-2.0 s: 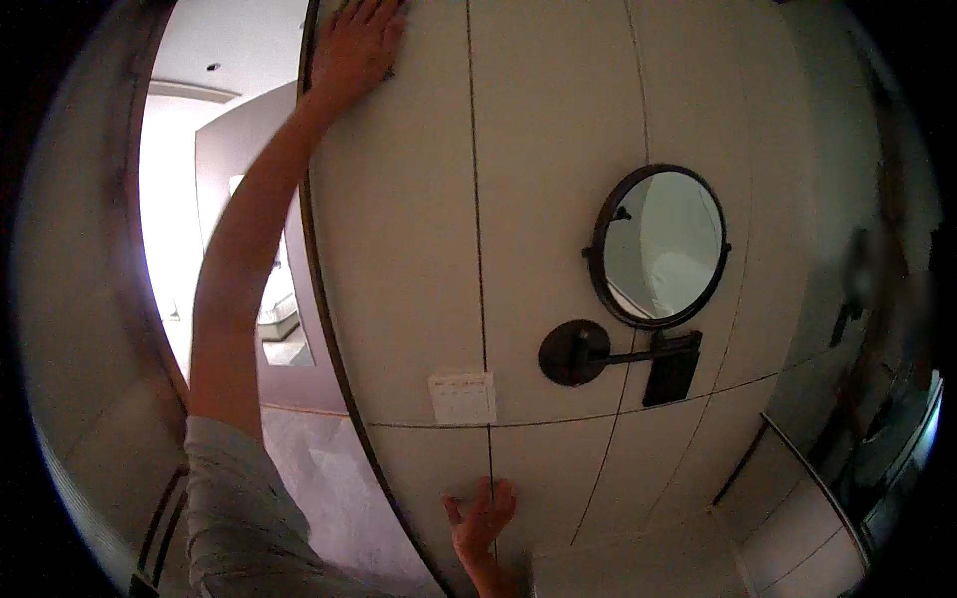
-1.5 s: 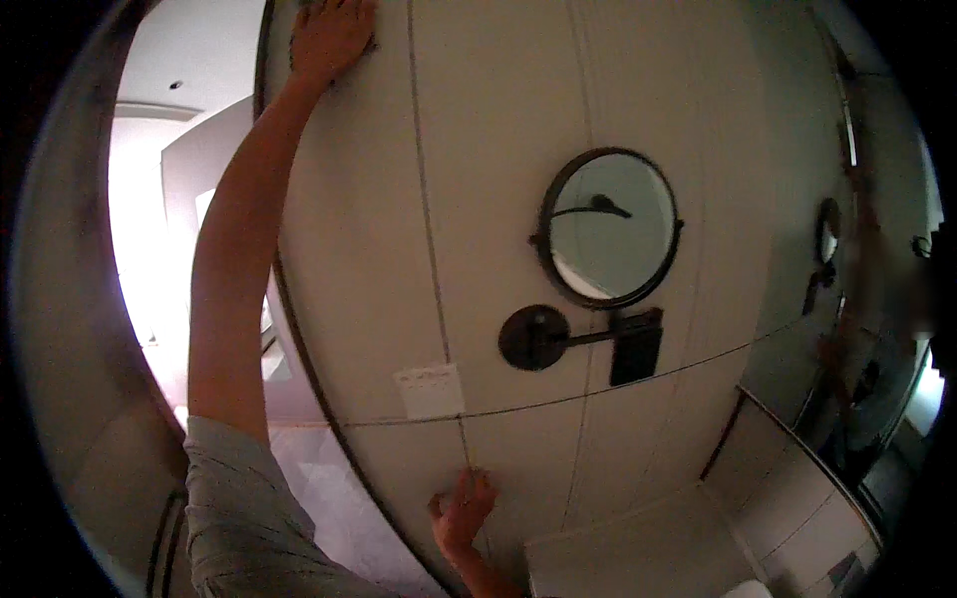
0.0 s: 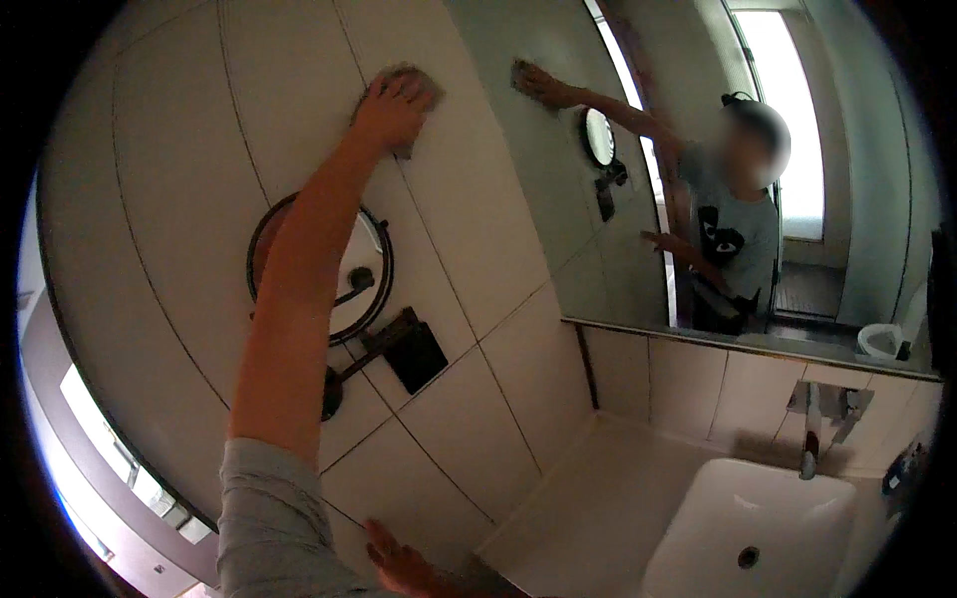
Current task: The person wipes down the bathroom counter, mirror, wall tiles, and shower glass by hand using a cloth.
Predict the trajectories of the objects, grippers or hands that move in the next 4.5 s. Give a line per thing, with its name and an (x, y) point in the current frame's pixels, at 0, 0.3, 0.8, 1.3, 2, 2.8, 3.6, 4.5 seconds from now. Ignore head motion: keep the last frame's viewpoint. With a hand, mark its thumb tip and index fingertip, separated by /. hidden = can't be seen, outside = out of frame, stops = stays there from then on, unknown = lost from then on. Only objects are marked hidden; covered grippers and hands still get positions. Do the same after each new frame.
grey cleaning cloth: (401, 102) (459, 160) (507, 336) (520, 340) (546, 364) (493, 486) outside hidden
left hand: (412, 118)/(427, 85) (475, 181)/(488, 153) (515, 354)/(530, 334) (528, 355)/(544, 336) (558, 377)/(569, 361) (503, 499)/(512, 492) (614, 597)/outside unknown
right hand: (382, 556)/(364, 532) (380, 557)/(373, 545) (442, 579)/(442, 569) outside outside outside outside unknown

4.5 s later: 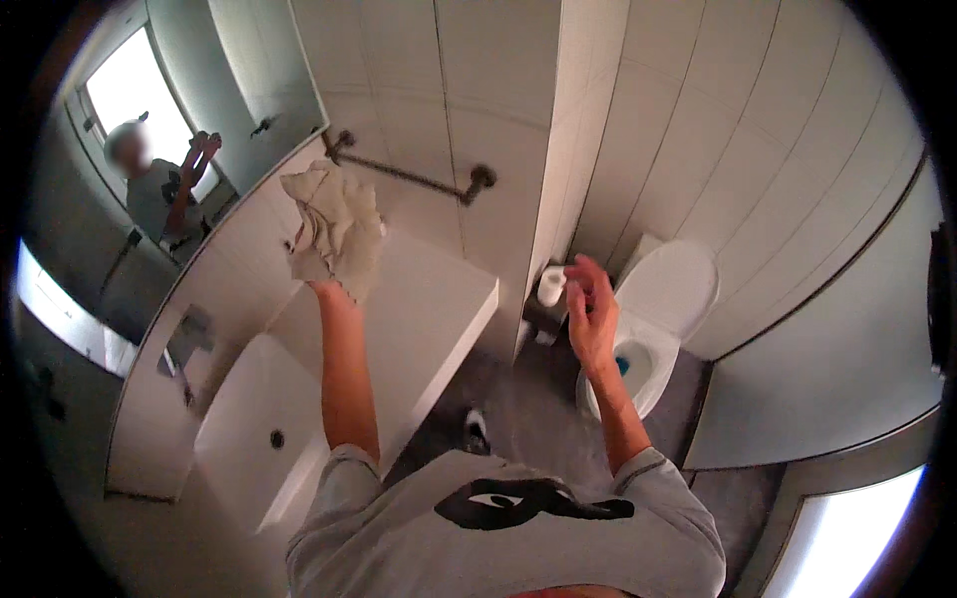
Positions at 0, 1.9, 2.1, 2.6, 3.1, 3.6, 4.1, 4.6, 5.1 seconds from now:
grey cleaning cloth: (333, 227) outside outside outside (341, 70) outside (319, 84) (390, 39) outside
left hand: (309, 223)/(325, 196) outside outside outside (332, 43)/(315, 43) outside (331, 66)/(313, 66) (415, 49)/(396, 28) (533, 9)/outside
right hand: (569, 289)/(575, 266) (547, 119)/(582, 97) (552, 126)/(586, 106) (578, 139)/(616, 128) (579, 130)/(618, 124) (577, 143)/(613, 136) (577, 136)/(617, 131) (594, 140)/(624, 133) (582, 130)/(595, 108)

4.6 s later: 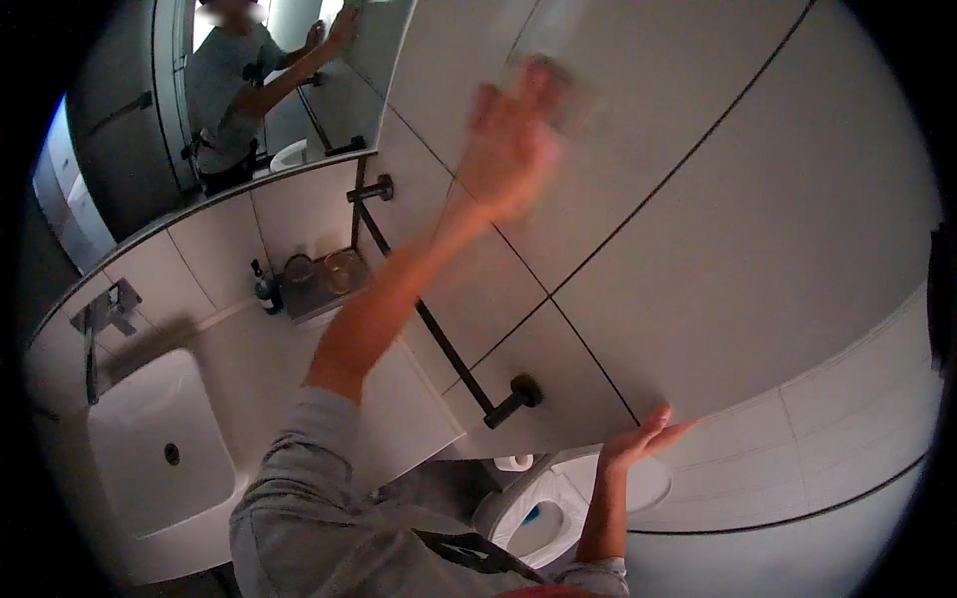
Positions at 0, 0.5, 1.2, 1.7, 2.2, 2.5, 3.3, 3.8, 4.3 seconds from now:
grey cleaning cloth: (531, 105) (791, 209) outside (892, 127) outside outside (797, 276) hidden (729, 379)
left hand: (553, 147)/(550, 95) (763, 269)/(819, 231) unknown
right hand: (665, 413)/(695, 405) (668, 420)/(694, 377) (660, 411)/(691, 371) (660, 408)/(696, 374) (671, 430)/(696, 410) (670, 432)/(703, 414) (644, 392)/(690, 368) (611, 390)/(674, 367) (596, 494)/(611, 478)

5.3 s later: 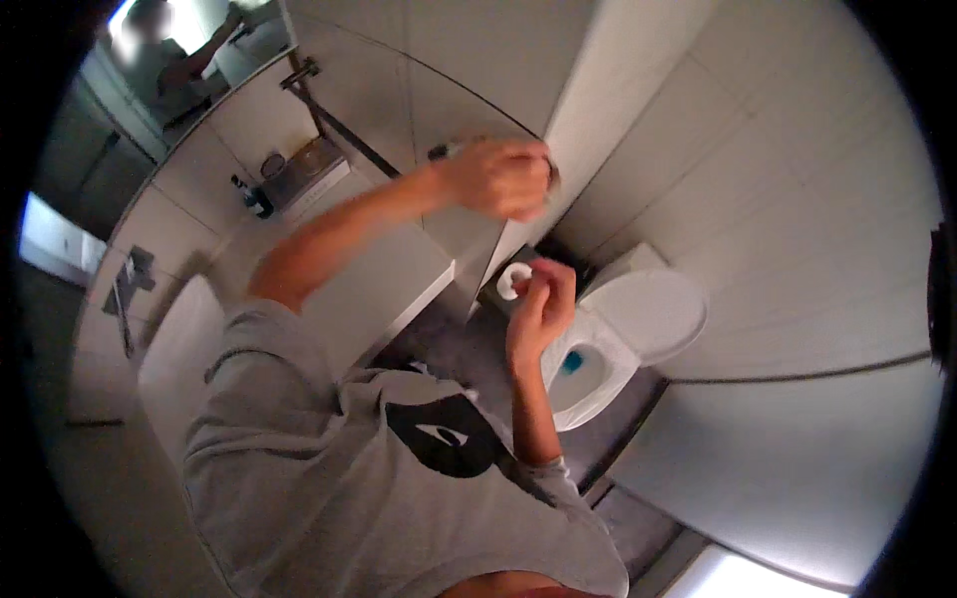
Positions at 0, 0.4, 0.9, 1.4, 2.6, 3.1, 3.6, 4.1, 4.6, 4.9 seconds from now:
grey cleaning cloth: (508, 172) (411, 229) (389, 175) (365, 124) (374, 134) (457, 181) (394, 170) (429, 218) (434, 189) (476, 214)
left hand: (546, 197)/(535, 183) (367, 205)/(398, 185) (406, 165)/(404, 153) (385, 110)/(361, 106) (383, 125)/(363, 125) (474, 176)/(451, 158) (397, 160)/(381, 158) (434, 212)/(416, 209) (437, 181)/(412, 179) (489, 215)/(465, 198)
right hand: (545, 272)/(538, 261) (579, 209)/(609, 171) (599, 146)/(654, 127) (608, 163)/(671, 149) (609, 163)/(677, 153) (594, 153)/(660, 136) (604, 158)/(670, 143) (583, 144)/(651, 125) (594, 147)/(664, 129) (583, 133)/(659, 114)

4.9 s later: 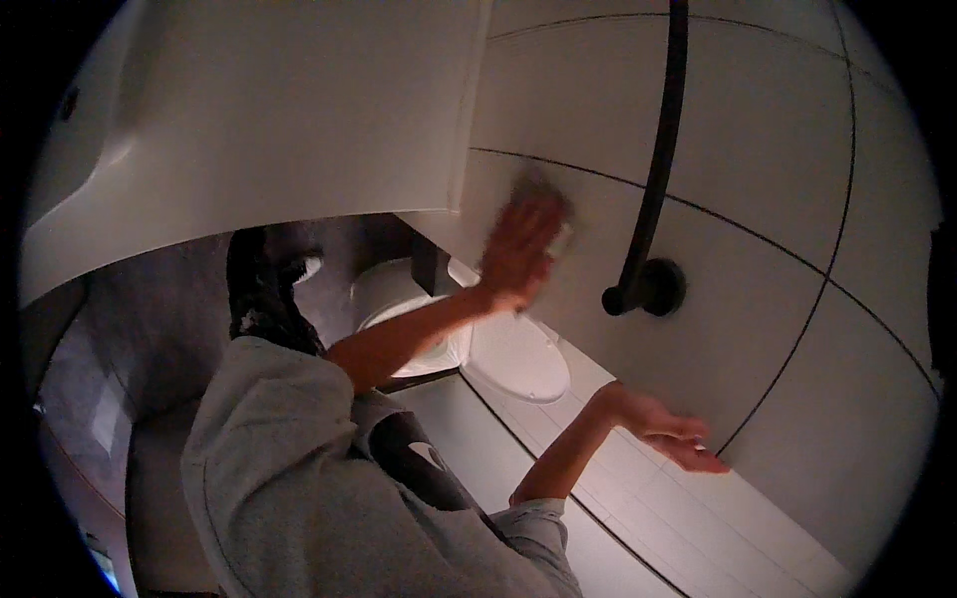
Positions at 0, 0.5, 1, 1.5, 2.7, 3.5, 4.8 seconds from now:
grey cleaning cloth: (535, 224) (562, 268) (576, 271) (509, 269) (647, 432) (847, 463) (843, 416)
left hand: (544, 242)/(546, 199) (575, 284)/(578, 239) (574, 277)/(571, 236) (507, 237)/(530, 234) (723, 441)/(761, 427) (759, 385)/(803, 388) (760, 396)/(805, 404)
right hand: (711, 429)/(729, 459) (710, 406)/(733, 435) (718, 391)/(742, 413) (703, 379)/(730, 404) (659, 438)/(680, 421) (853, 465)/(860, 473) (854, 420)/(856, 423)

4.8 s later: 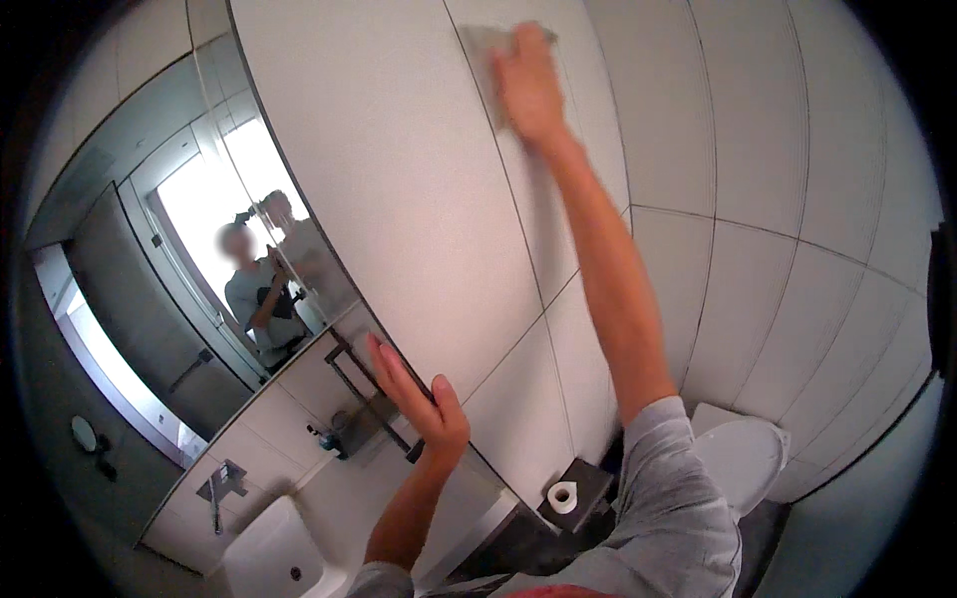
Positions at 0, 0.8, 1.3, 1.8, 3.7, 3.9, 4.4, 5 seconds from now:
grey cleaning cloth: (501, 72) (469, 313) (481, 408) (502, 442) (529, 564) outside outside hidden
left hand: (430, 374)/(377, 343) (413, 400)/(356, 371) (385, 408)/(314, 385) (372, 397)/(296, 379) (384, 359)/(342, 352) (406, 421)/(391, 413) outside unknown
right hand: (467, 70)/(491, 33) (471, 313)/(489, 251) (485, 418)/(512, 365) (507, 439)/(536, 400) (549, 551)/(529, 543) outside outside unknown

